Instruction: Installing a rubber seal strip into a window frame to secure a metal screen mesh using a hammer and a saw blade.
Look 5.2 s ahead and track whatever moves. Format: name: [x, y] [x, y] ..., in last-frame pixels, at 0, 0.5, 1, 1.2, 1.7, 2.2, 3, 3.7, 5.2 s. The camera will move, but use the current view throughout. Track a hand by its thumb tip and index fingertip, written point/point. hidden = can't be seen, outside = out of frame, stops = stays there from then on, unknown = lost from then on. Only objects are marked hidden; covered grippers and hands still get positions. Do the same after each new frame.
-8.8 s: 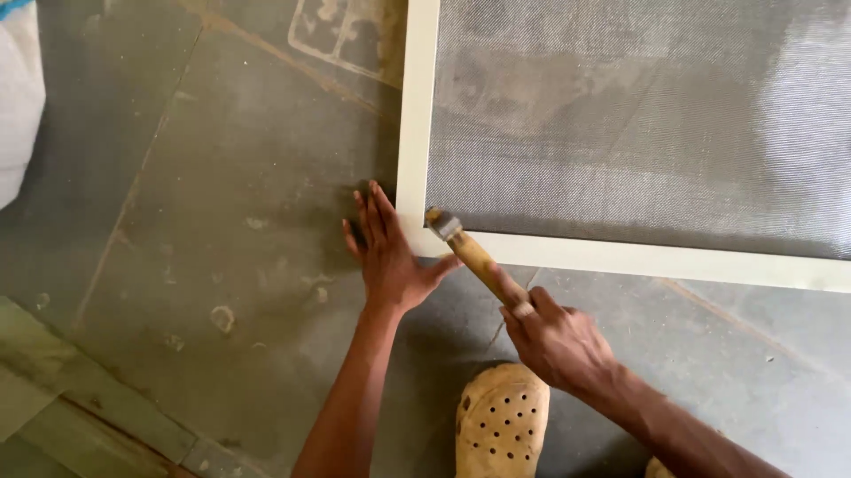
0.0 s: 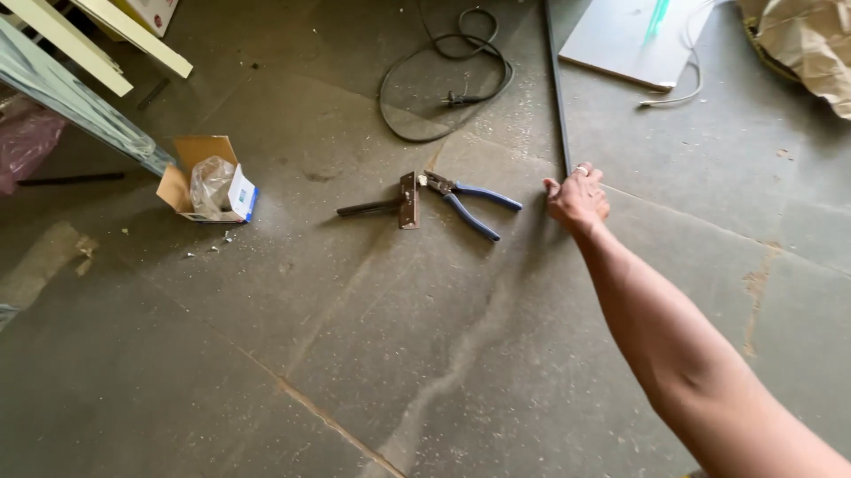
long black rubber seal strip: [555, 73] [562, 89] [527, 119] [546, 123] [433, 436] outside outside outside outside
right hand: [547, 180]/[584, 172] [567, 200]/[574, 210] [504, 222]/[539, 218] [560, 215]/[557, 219] outside outside outside outside outside

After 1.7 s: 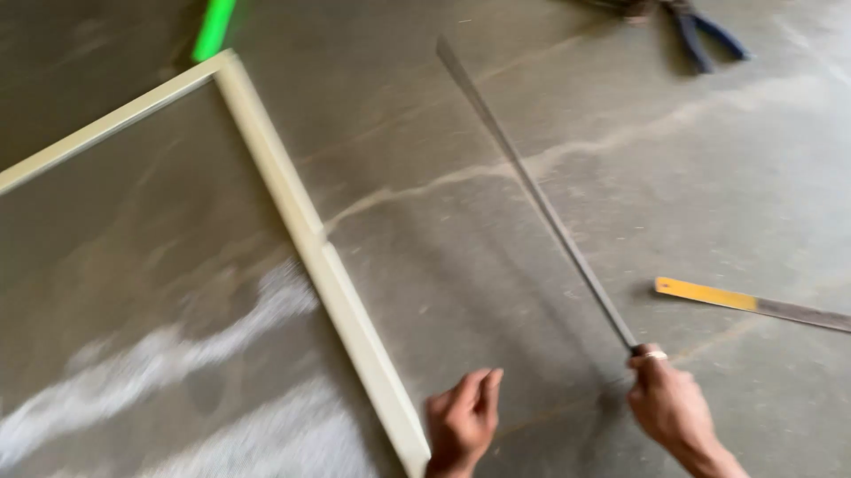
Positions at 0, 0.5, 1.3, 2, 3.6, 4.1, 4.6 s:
long black rubber seal strip: [539, 199] outside outside outside outside outside outside
yellow-tipped saw blade: [755, 304] [755, 304] [755, 304] [755, 304] [755, 304] [797, 252] hidden
left hand: [489, 369]/[484, 373] outside outside outside outside outside outside
right hand: [647, 365]/[641, 351] [574, 461]/[564, 435] outside outside outside [827, 256]/[815, 244] unknown

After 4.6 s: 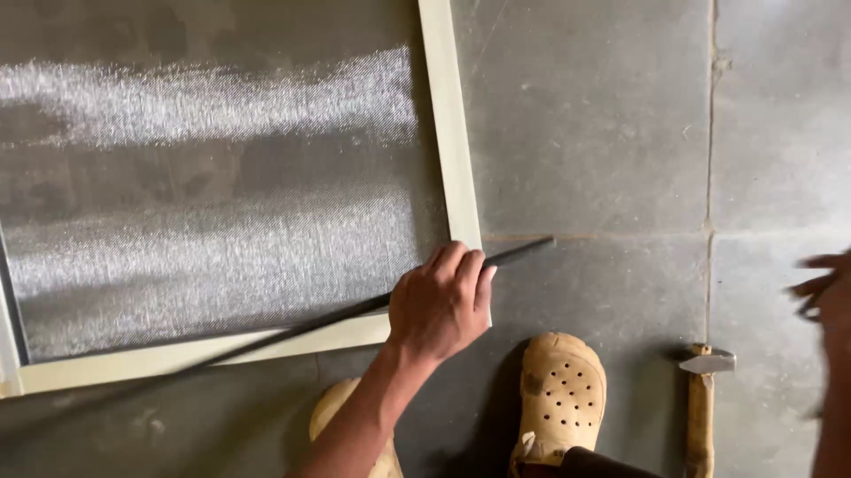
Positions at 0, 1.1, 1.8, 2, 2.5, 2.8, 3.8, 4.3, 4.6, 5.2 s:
cream window frame with metal mesh: [226, 173] [226, 173] [226, 173] [226, 173] [226, 173] [226, 173] [220, 58] [366, 168] stops
long black rubber seal strip: [273, 340] [329, 306] [333, 275] [255, 288] [294, 280] [199, 265] outside outside outside [348, 327]
yellow-tipped saw blade: hidden [564, 158] [574, 193] [590, 154] [641, 187] [510, 166] hidden hidden hidden outside
left hand: [493, 273]/[481, 267] [508, 220]/[495, 212] [496, 183]/[486, 196] [493, 179]/[490, 185] [521, 211]/[528, 170] [584, 197]/[587, 174] [191, 313]/[142, 309] [159, 315]/[213, 267] [358, 311]/[382, 257] [270, 339]/[246, 336]

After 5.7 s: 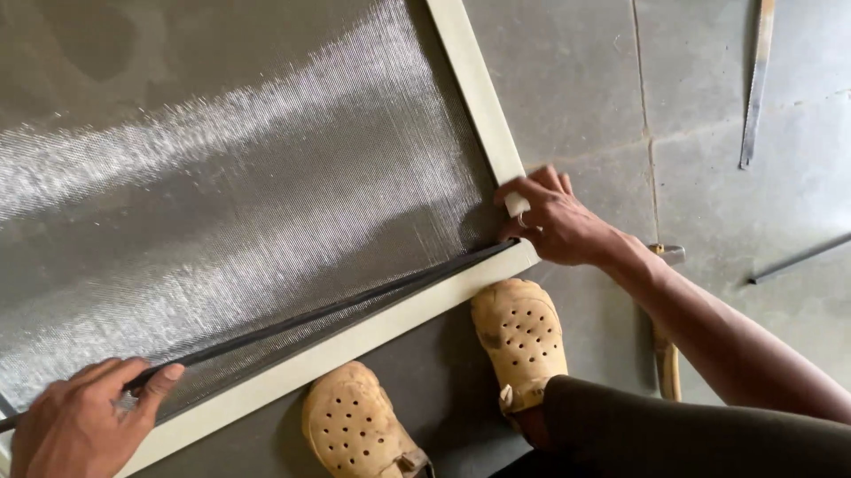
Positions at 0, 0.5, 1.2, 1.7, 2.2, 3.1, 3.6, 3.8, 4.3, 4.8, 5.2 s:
wooden-handled hammer: [665, 332] [665, 332] [665, 332] [665, 332] [665, 332] [665, 332] [665, 332] [665, 332] [665, 332] [652, 257] [513, 244]
long black rubber seal strip: [273, 329] [266, 335] [259, 348] [303, 314] [326, 293] [231, 357] [264, 340] [259, 344] [275, 346] [269, 331] [274, 339]
left hand: [169, 376]/[132, 388] [178, 386]/[135, 394] [197, 386]/[157, 391] [175, 367]/[143, 379] [160, 382]/[141, 413] [319, 326]/[300, 305] [459, 248]/[468, 248] [464, 243]/[469, 251] [470, 237]/[474, 250] [471, 243]/[474, 250] [476, 253]/[485, 240]
right hand: [505, 237]/[499, 240] [513, 248]/[499, 248] [506, 285]/[501, 253] unknown

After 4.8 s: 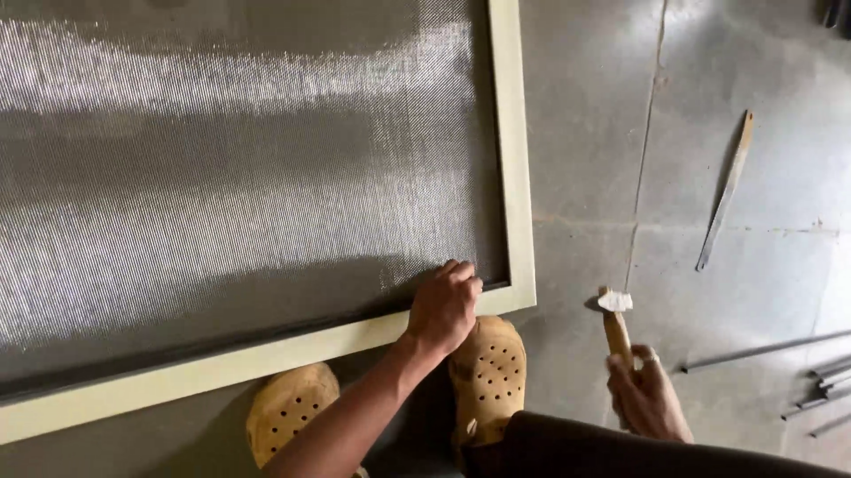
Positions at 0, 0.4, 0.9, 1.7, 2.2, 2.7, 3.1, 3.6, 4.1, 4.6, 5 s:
wooden-handled hammer: [617, 339] [549, 307] [531, 288] [534, 303] [522, 305] [507, 281] [483, 315] [481, 313] [549, 275] [495, 270] [513, 277]
long black rubber seal strip: [239, 339] [244, 348] [246, 357] [242, 338] [241, 348] [237, 341] [233, 333] [238, 328] [331, 300] [320, 308] [305, 328]
left hand: [466, 293]/[467, 299] [472, 303]/[482, 293] [477, 296]/[479, 296] [485, 301]/[484, 306] [446, 324]/[449, 293] [452, 321]/[450, 295] [453, 318]/[452, 299] [423, 320]/[423, 291] [474, 274]/[474, 247] [439, 293]/[438, 260] [445, 294]/[443, 261]
right hand: [612, 357]/[618, 350] [567, 368]/[567, 295] [560, 353]/[566, 277] [572, 352]/[569, 302] [563, 339]/[556, 298] [551, 338]/[556, 283] [538, 360]/[517, 295] [526, 350]/[523, 288] [582, 359]/[605, 300] [562, 328]/[573, 270] [576, 353]/[572, 281]

